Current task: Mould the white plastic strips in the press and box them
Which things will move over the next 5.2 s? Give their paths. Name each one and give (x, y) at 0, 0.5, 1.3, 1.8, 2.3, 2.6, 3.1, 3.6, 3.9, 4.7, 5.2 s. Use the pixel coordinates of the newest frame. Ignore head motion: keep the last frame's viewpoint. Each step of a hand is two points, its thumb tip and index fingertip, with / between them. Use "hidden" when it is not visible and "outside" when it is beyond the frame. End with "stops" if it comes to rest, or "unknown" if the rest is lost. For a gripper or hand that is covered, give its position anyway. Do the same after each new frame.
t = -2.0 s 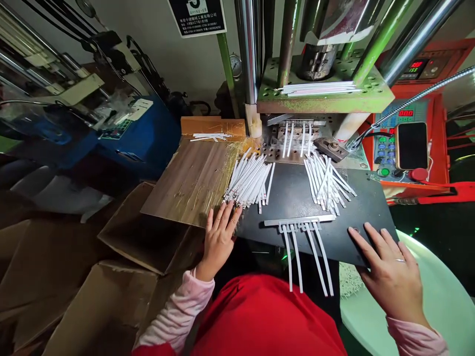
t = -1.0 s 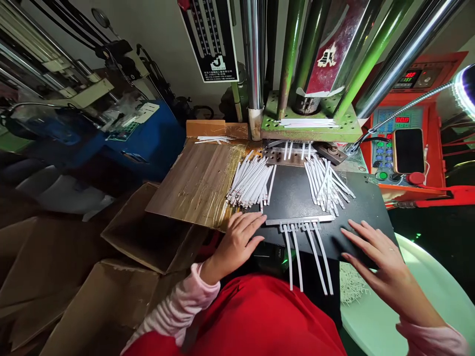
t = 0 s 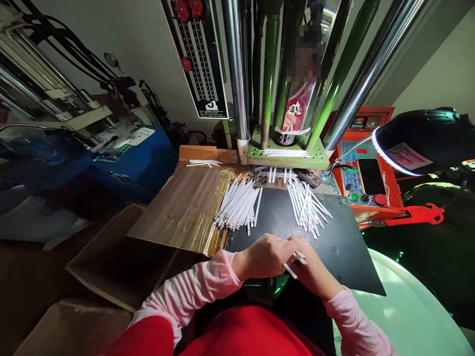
metal comb fixture bar: (297, 256) (275, 255) (271, 257) stops
bunch of white plastic strips: (292, 265) (277, 198) hidden hidden hidden hidden hidden hidden hidden hidden hidden
white plastic strip: hidden hidden hidden hidden hidden hidden (271, 200) (281, 214) (284, 212) (284, 232) (284, 231)
white plastic strip: hidden hidden hidden hidden hidden hidden (265, 200) (257, 204) (259, 204) (257, 222) (259, 222)
left hand: (292, 257)/(297, 256) (285, 185)/(288, 198) (262, 256)/(258, 242) (249, 257)/(246, 254) (247, 224)/(242, 223) (264, 221)/(257, 220) (274, 224)/(265, 227) (272, 221)/(260, 225) (279, 221)/(265, 226) (265, 247)/(265, 245) (266, 249)/(268, 246)
right hand: (283, 253)/(286, 262) (312, 238)/(311, 222) (283, 260)/(277, 249) unknown

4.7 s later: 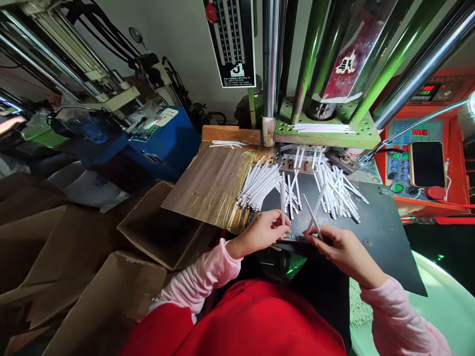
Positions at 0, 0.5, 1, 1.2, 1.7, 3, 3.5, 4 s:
metal comb fixture bar: (295, 238) (295, 238) (295, 238) (295, 238) (295, 238) (299, 237) (286, 219) (265, 197)
metal comb fixture bar: hidden (310, 135) (310, 135) (310, 135) (310, 135) hidden (331, 135) (367, 163)
bunch of white plastic strips: (307, 157) (307, 157) (307, 157) (307, 157) (307, 157) (307, 157) (322, 164) (350, 196)
white plastic strip: (312, 215) (311, 214) (311, 214) (311, 214) (311, 214) (311, 214) (303, 215) (290, 178)
white plastic strip: (283, 203) (284, 203) (291, 212) (290, 213) (290, 213) (290, 213) (269, 211) (270, 183)
white plastic strip: hidden hidden (360, 213) (348, 211) (332, 219) (318, 221) (326, 214) hidden
white plastic strip: hidden hidden hidden hidden (286, 188) (279, 219) (256, 210) hidden
left hand: (288, 228)/(288, 226) (289, 230)/(291, 227) (289, 233)/(296, 234) (281, 223)/(294, 224) (286, 213)/(287, 215) (278, 247)/(276, 237) (266, 222)/(266, 220) (246, 204)/(246, 202)
right hand: (307, 237)/(306, 244) (314, 237)/(309, 240) (324, 234)/(321, 230) (322, 235)/(315, 228) (315, 235)/(312, 236) unknown

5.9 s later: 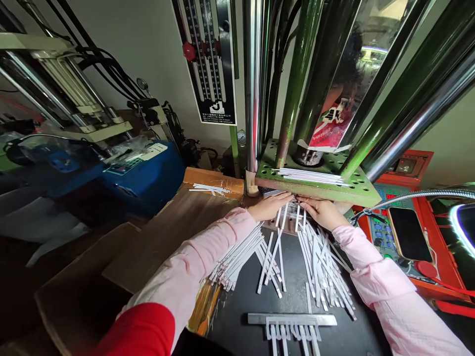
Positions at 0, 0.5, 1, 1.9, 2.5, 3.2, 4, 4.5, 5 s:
metal comb fixture bar: (292, 319) (292, 319) (292, 319) (292, 319) (295, 315) (281, 335) outside stops
bunch of white plastic strips: (294, 343) (294, 343) (294, 343) (294, 343) outside (279, 262) (240, 249) (268, 269) (303, 255)
white plastic strip: hidden hidden hidden hidden hidden hidden (321, 347) (317, 333) (328, 353)
left hand: (276, 206)/(294, 198) (274, 205)/(292, 194) (213, 332)/(230, 292) (206, 321)/(230, 286) (264, 311)/(270, 310) (275, 355)/(281, 312) (257, 261)/(257, 284) (300, 286)/(294, 319) (332, 264)/(327, 292)
right hand: (302, 204)/(296, 200) (306, 207)/(300, 198) outside outside/(372, 354) (332, 338)/(318, 314) (297, 329)/(292, 321) (343, 353)/(337, 337) outside outside

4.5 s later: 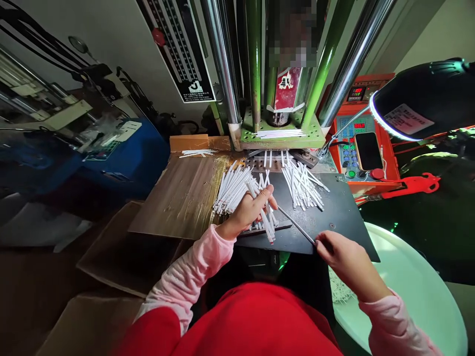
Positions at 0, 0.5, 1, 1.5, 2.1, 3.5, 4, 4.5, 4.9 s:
metal comb fixture bar: (263, 229) (263, 229) (263, 229) (263, 229) (263, 229) (258, 231) (256, 238) stops
bunch of white plastic strips: (260, 203) (287, 188) (298, 178) hidden hidden hidden hidden hidden hidden
white plastic strip: (295, 224) (303, 231) (346, 211) (289, 200) (286, 206) hidden hidden hidden hidden
left hand: (275, 184)/(275, 210) (301, 176)/(298, 193) (309, 182)/(300, 176) (297, 226)/(291, 229) (292, 228)/(285, 233) (248, 233)/(248, 221) (247, 238)/(248, 235) (266, 206)/(263, 203) (253, 200)/(258, 204)
right hand: (316, 240)/(318, 245) (322, 246)/(323, 251) (361, 241)/(359, 243) (293, 230)/(293, 231) (286, 239)/(289, 244) (300, 208)/(307, 196) unknown

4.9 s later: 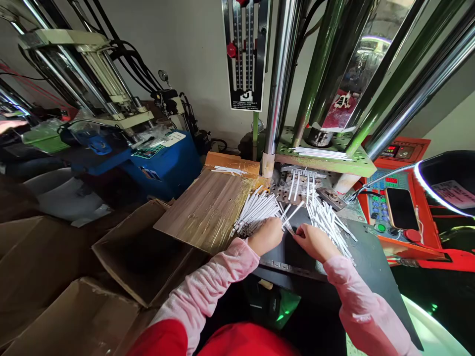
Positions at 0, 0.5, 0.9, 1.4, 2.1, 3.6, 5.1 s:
metal comb fixture bar: (291, 270) (291, 270) (291, 270) (291, 270) (291, 270) (296, 257) (303, 259)
white plastic strip: (294, 213) (293, 240) (293, 240) (293, 240) (293, 240) (293, 238) (308, 247)
white plastic strip: (289, 227) (304, 226) (319, 246) (312, 239) (311, 247) (314, 244) (314, 260)
white plastic strip: hidden (285, 226) (285, 226) (287, 229) (282, 233) (284, 236) hidden
left hand: (276, 228)/(280, 233) (288, 264)/(287, 267) (286, 261)/(287, 265) (277, 246)/(278, 249) (279, 252)/(279, 256) (278, 257)/(277, 261) (277, 263)/(277, 262)
right hand: (294, 235)/(299, 239) (317, 245)/(318, 248) (306, 270)/(307, 273) (303, 262)/(305, 268) (301, 241)/(305, 245) (310, 265)/(311, 272) unknown

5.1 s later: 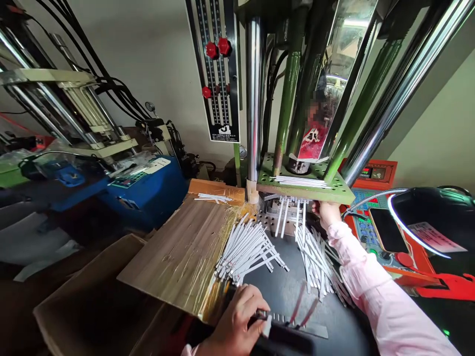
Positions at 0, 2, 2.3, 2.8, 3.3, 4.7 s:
metal comb fixture bar: (293, 324) (285, 199) (288, 202) (290, 200) (288, 199) hidden
white plastic strip: (298, 302) hidden hidden hidden (286, 214) hidden
white plastic strip: (310, 311) hidden hidden hidden (301, 212) hidden
left hand: (267, 320)/(267, 318) (277, 200)/(278, 197) (273, 212)/(289, 204) (277, 208)/(292, 200) (221, 325)/(235, 283) (254, 322)/(266, 296)

